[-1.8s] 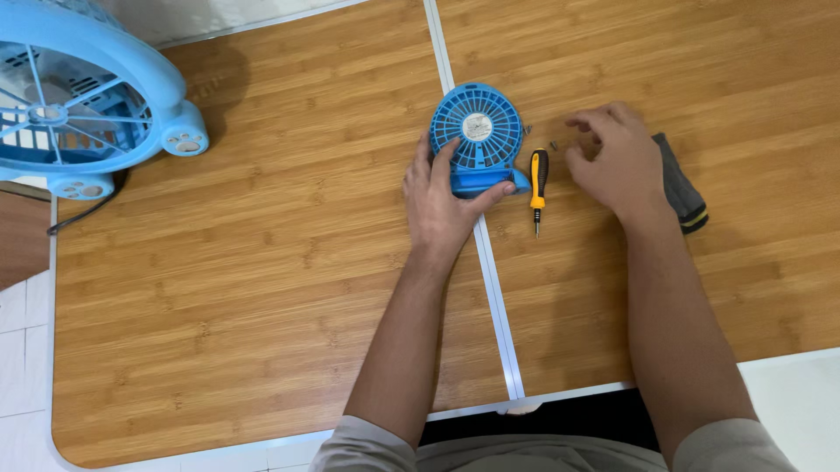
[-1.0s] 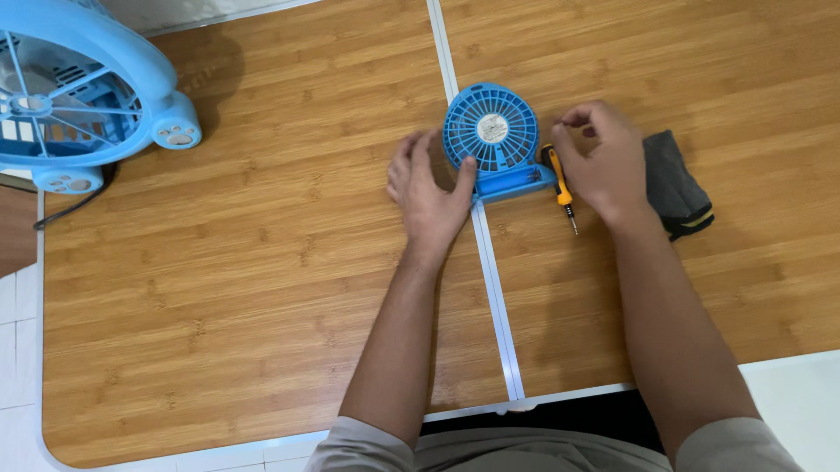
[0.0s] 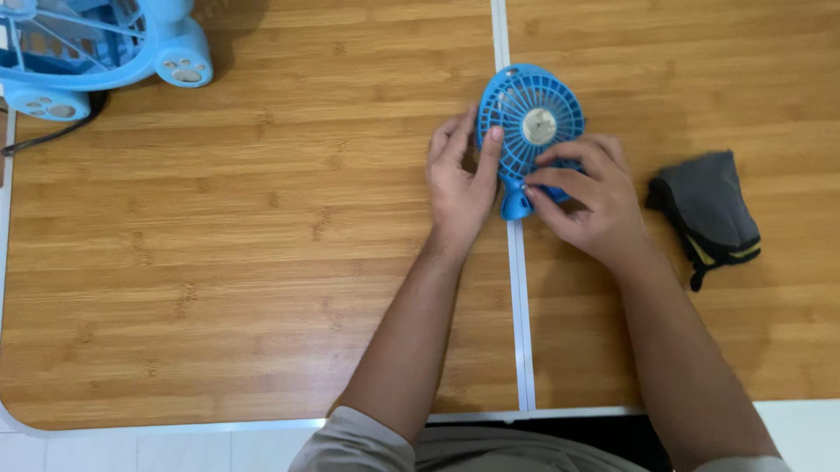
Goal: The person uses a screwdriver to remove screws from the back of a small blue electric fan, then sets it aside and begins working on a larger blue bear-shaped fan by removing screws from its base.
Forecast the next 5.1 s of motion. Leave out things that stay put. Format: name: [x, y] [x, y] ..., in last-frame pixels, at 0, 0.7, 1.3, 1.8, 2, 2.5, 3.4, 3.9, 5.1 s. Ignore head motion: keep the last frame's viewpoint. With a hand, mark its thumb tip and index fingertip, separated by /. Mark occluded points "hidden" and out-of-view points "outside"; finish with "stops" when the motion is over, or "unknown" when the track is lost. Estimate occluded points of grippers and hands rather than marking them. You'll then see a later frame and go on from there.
yellow and black screwdriver: hidden hidden hidden [621, 194] [620, 193] [643, 132] [582, 155] [576, 155] [578, 176]
left hand: [497, 131]/[475, 106] [499, 132]/[478, 107] [506, 133]/[475, 107] [511, 139]/[472, 107] [505, 138]/[473, 108] [557, 216]/[506, 108] [557, 203]/[514, 108] [550, 203]/[515, 107] [558, 206]/[517, 106]
right hand: [530, 195]/[533, 180] [539, 196]/[525, 186] [560, 199]/[534, 189] [610, 164]/[618, 141] [606, 172]/[616, 144] [654, 126]/[652, 104] [562, 162]/[588, 137] [553, 162]/[579, 134] [544, 168]/[533, 121]

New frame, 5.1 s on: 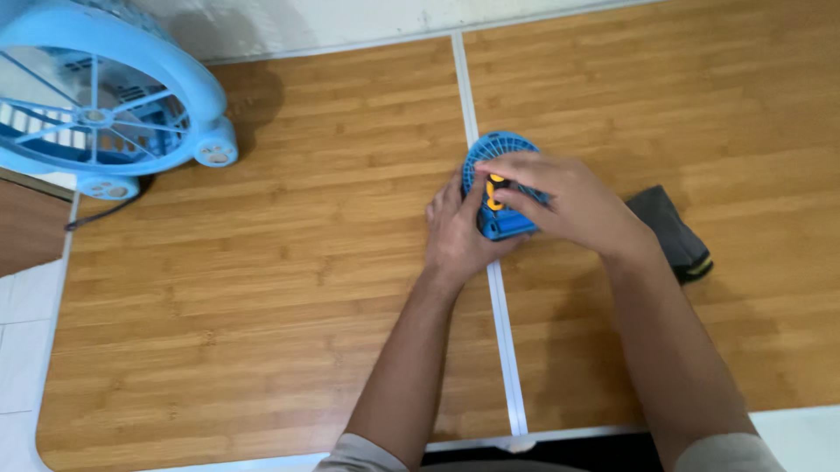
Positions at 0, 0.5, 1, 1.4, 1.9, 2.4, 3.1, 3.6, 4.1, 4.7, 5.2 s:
right hand: [493, 201]/[480, 167] [494, 196]/[476, 158] [496, 185]/[481, 136] [506, 179]/[486, 133] [502, 187]/[477, 148] [497, 190]/[474, 153] [493, 193]/[485, 156] [498, 187]/[483, 153] [498, 193]/[482, 153] [500, 192]/[498, 157] [487, 195]/[485, 156]

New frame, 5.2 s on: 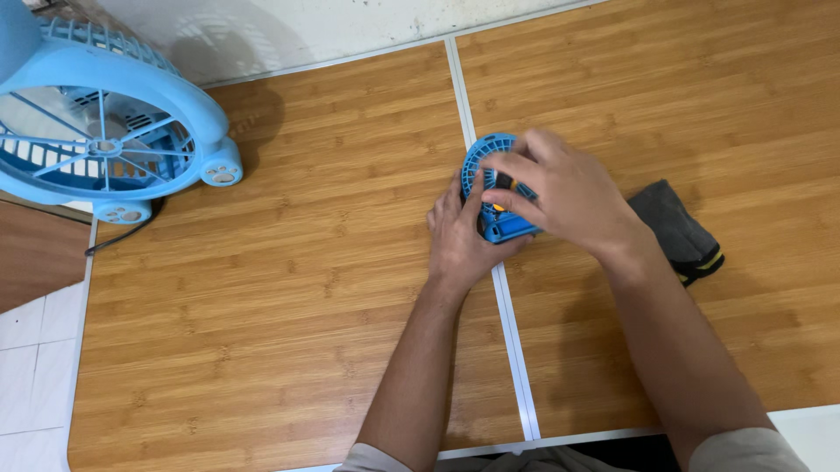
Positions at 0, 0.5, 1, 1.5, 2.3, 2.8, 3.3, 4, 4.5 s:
right hand: [488, 204]/[483, 166] [486, 195]/[479, 144] [485, 208]/[488, 163] [493, 187]/[485, 134] [495, 185]/[495, 151] [497, 183]/[501, 152] [489, 189]/[511, 164] [507, 169]/[494, 130] [513, 175]/[501, 127]

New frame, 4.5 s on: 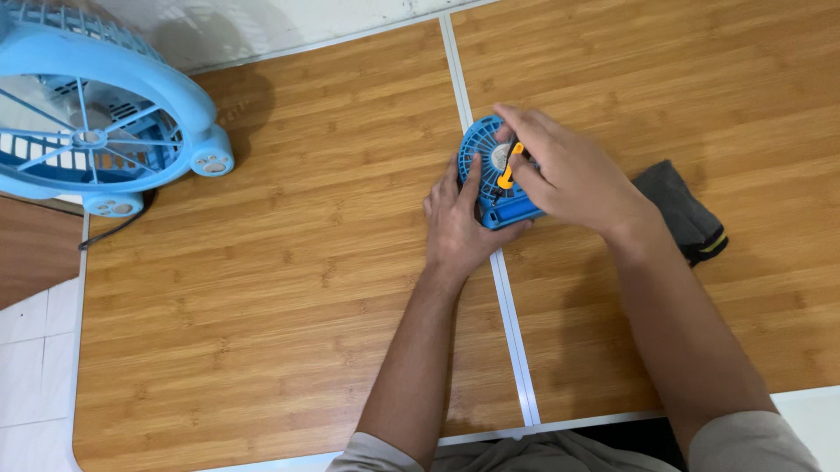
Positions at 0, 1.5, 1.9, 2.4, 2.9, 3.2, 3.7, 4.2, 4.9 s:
right hand: [510, 157]/[497, 107] [490, 180]/[491, 139] [495, 171]/[475, 126] [496, 172]/[475, 132] [503, 171]/[473, 131] [496, 179]/[482, 131] [489, 180]/[480, 126] [498, 171]/[487, 116] [490, 185]/[476, 139]

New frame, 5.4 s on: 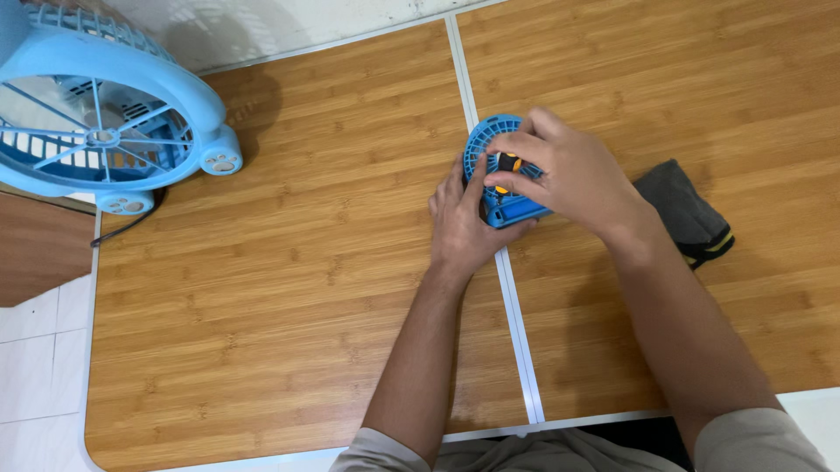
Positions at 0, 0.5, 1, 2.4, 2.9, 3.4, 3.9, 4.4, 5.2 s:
right hand: [496, 187]/[496, 149] [494, 185]/[497, 146] [492, 181]/[491, 143] [499, 180]/[486, 136] [493, 170]/[485, 124] [498, 163]/[479, 117] [502, 158]/[477, 110] [505, 151]/[490, 114] [490, 178]/[488, 140]

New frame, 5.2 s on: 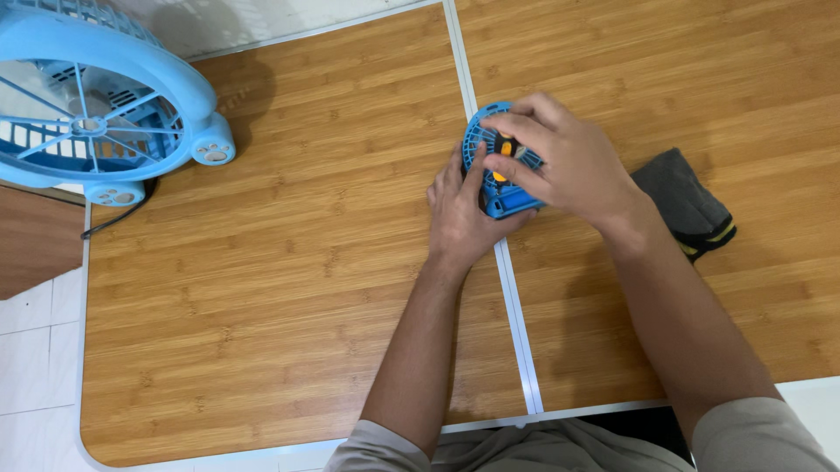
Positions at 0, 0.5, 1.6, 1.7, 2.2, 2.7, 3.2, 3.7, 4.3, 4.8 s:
right hand: [491, 166]/[489, 126] [493, 152]/[488, 107] [489, 167]/[476, 142] [495, 165]/[496, 141] [494, 171]/[489, 138] [479, 166]/[472, 128] [487, 156]/[479, 104] [492, 144]/[482, 109] [490, 163]/[486, 135] [496, 172]/[502, 140]

